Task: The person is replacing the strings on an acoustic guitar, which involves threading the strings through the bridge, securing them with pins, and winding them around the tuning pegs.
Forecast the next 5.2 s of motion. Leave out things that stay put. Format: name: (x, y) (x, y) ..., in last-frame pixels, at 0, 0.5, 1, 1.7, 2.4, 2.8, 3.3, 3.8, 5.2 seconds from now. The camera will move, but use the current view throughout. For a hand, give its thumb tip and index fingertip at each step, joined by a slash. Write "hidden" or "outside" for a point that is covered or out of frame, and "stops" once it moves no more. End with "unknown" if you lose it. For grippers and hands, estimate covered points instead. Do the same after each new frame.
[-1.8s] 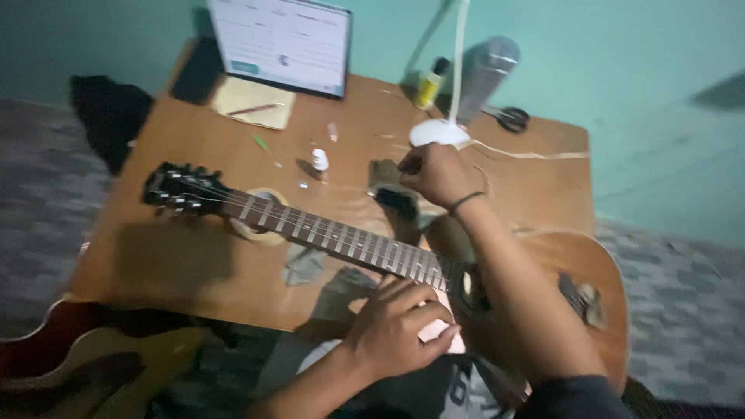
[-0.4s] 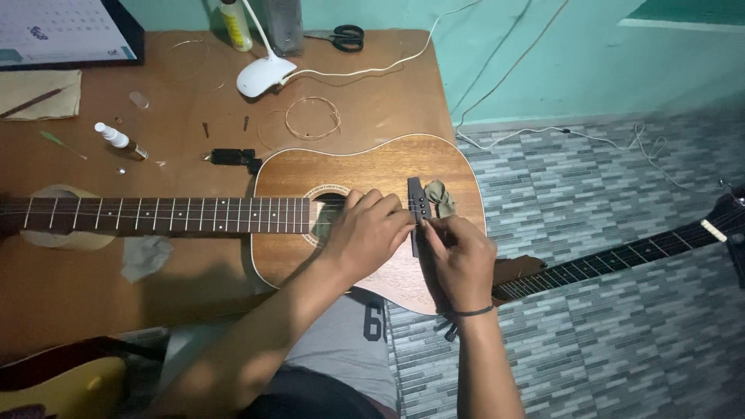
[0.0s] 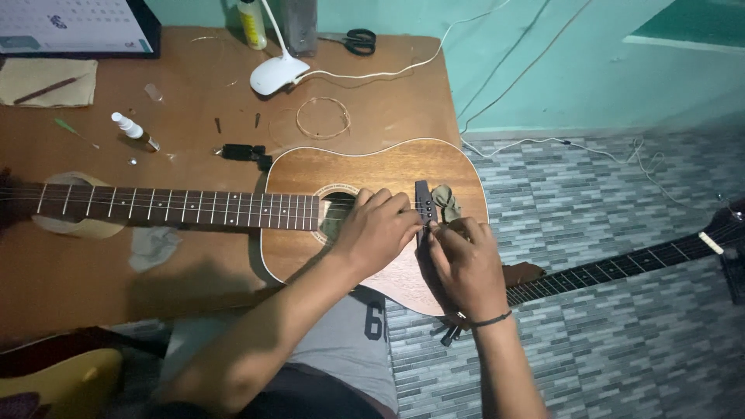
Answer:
small crumpled grey-green cloth: (447, 203) (442, 215) (428, 226) hidden hidden hidden hidden hidden hidden
left hand: (417, 228)/(413, 224) (409, 231)/(404, 228) (394, 225)/(389, 223) (343, 234)/(341, 222) outside outside outside outside outside
right hand: (432, 237)/(433, 234) (445, 217)/(447, 210) (435, 230)/(439, 230) (444, 186)/(452, 192) outside outside outside outside outside

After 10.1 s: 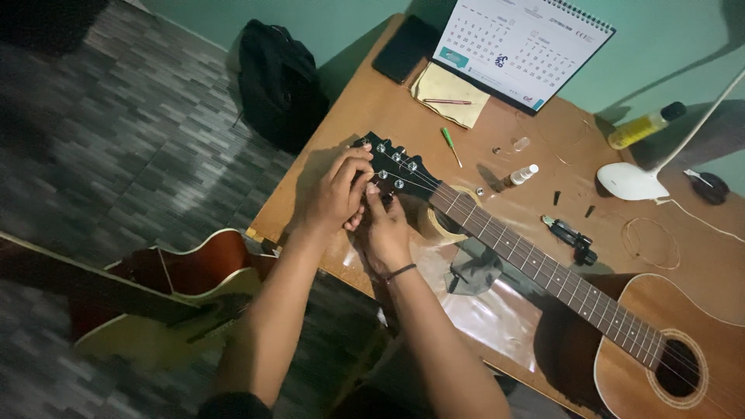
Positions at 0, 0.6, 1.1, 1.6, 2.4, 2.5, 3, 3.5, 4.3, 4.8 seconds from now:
right hand: (365, 186)/(365, 196) (368, 191)/(363, 198) (373, 190)/(362, 200) (366, 185)/(365, 199) (372, 191)/(364, 196) (371, 190)/(360, 197) (369, 186)/(359, 200) (373, 188)/(369, 195) stops

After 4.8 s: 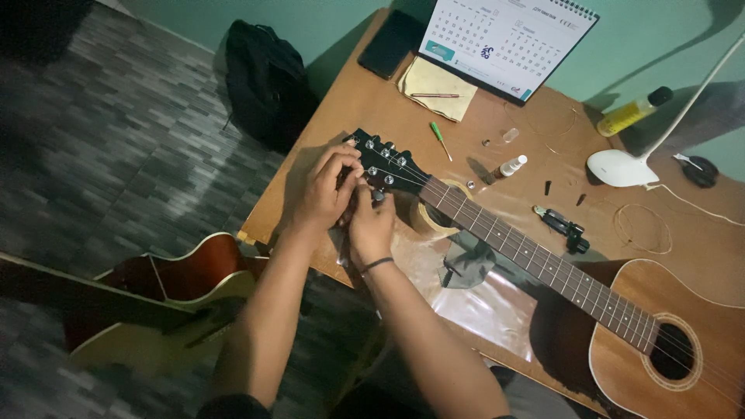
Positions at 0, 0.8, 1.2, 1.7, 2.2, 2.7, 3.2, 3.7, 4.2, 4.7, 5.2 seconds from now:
left hand: (360, 167)/(358, 168) (362, 170)/(357, 169) (365, 170)/(358, 163) (364, 169)/(348, 138) (366, 169)/(342, 142) (365, 167)/(342, 146) (367, 166)/(342, 146) (369, 170)/(349, 151) (367, 167)/(346, 147) (371, 175)/(366, 156) (422, 219)/(409, 192)
right hand: (365, 183)/(364, 198) (365, 190)/(355, 199) (365, 184)/(355, 199) (359, 181)/(353, 197) (365, 181)/(367, 187) (366, 189)/(356, 188) (371, 185)/(354, 185) (370, 188)/(355, 187) (361, 178)/(364, 199) (462, 367)/(457, 370) (672, 373)/(685, 375)

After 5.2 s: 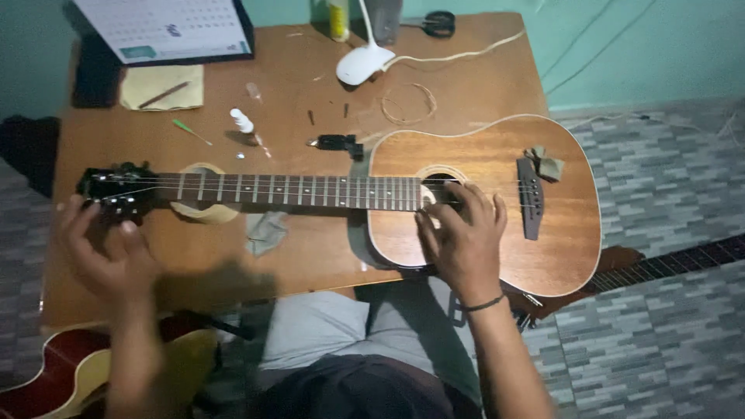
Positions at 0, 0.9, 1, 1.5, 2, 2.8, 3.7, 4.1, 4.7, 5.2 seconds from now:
coiled bronze guitar string: (409, 104) (409, 104) (409, 104) (409, 104) (409, 104) (409, 104) (409, 104) (409, 104) (409, 104) (414, 79)
left hand: (123, 225)/(97, 208) (333, 226)/(308, 180) (329, 229)/(305, 181) (300, 235)/(267, 182) (294, 238)/(265, 181) (287, 241)/(260, 187) (291, 228)/(263, 186) (286, 223)/(262, 186) (283, 225)/(266, 186) (285, 222)/(268, 183)
right hand: (420, 216)/(427, 212) (414, 223)/(420, 199) (411, 222)/(416, 200) (411, 226)/(416, 212) (415, 228)/(422, 207) (411, 222)/(416, 217) (323, 217)/(314, 195) (319, 218)/(311, 194) (384, 157)/(395, 123) (416, 90)/(411, 87)

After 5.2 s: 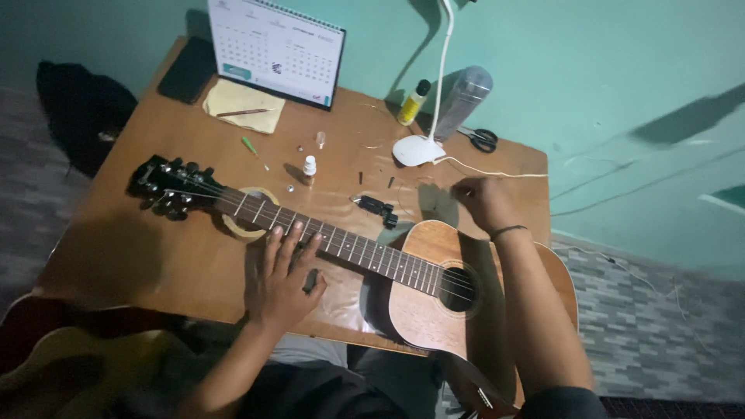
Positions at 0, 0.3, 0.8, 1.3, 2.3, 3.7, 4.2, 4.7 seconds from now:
coiled bronze guitar string: (456, 186) (477, 211) (459, 305) (457, 297) (432, 311) (435, 331) (434, 327) (432, 342)
left hand: (316, 272)/(320, 238) (328, 275)/(317, 238) (439, 266)/(444, 292) (419, 268)/(434, 286) (461, 303)/(463, 298) (424, 322)/(428, 299) (433, 319)/(436, 299) (428, 314)/(428, 318)
right hand: (457, 197)/(453, 192) (507, 214)/(506, 211) (492, 303)/(490, 290) (462, 323)/(469, 318) (457, 315)/(445, 311) (455, 306)/(458, 317) (448, 304)/(447, 307) (449, 305)/(446, 320)

